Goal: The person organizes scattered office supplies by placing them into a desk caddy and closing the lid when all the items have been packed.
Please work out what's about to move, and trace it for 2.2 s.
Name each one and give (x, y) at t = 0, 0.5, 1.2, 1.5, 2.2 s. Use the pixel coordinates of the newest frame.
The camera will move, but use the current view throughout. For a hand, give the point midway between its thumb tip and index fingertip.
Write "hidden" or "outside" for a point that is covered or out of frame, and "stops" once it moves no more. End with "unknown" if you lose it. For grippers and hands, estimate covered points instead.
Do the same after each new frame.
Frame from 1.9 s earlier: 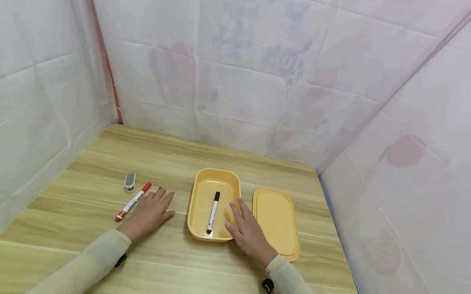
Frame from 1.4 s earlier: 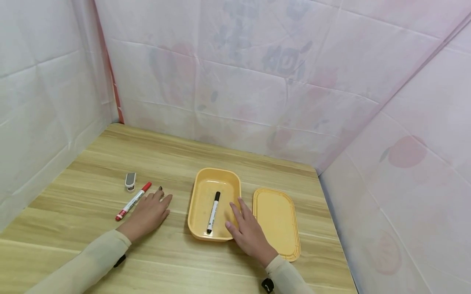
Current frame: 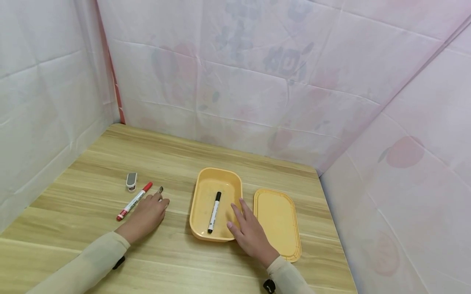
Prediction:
left hand: (167, 209) (171, 201) (181, 198) (185, 196) (199, 193)

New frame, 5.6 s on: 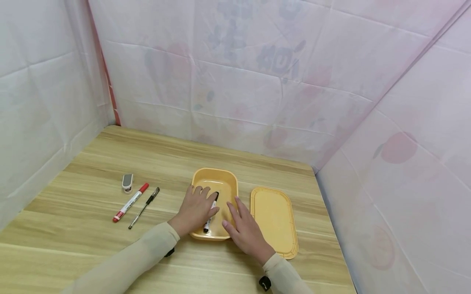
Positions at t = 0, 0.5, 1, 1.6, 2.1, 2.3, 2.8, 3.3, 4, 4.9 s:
black gel pen: (144, 207) (144, 207) (144, 207) (144, 207) (144, 207) (144, 207) hidden hidden hidden (152, 197)
left hand: (220, 203) (218, 203) (212, 201) (206, 198) (200, 196) (196, 194) (184, 193) (175, 194) (165, 195) (155, 197)

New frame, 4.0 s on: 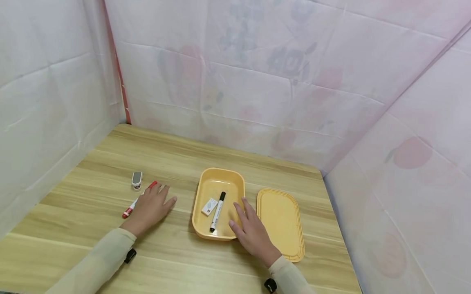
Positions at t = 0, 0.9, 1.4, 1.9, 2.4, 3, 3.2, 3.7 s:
black gel pen: hidden (161, 195) (160, 194) (164, 192) (167, 189) (172, 187) (178, 186) (193, 184)
left hand: (173, 194) (164, 195) (163, 195) (168, 192) (173, 192) (180, 190) (185, 188) (200, 185)

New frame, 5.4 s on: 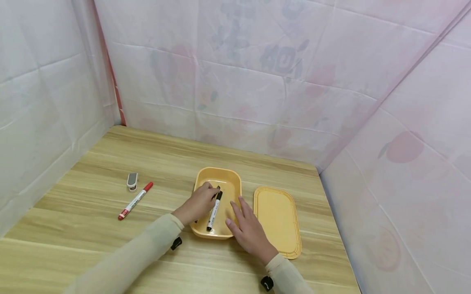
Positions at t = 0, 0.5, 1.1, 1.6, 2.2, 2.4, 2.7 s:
black gel pen: (208, 203) (210, 208) (211, 212) stops

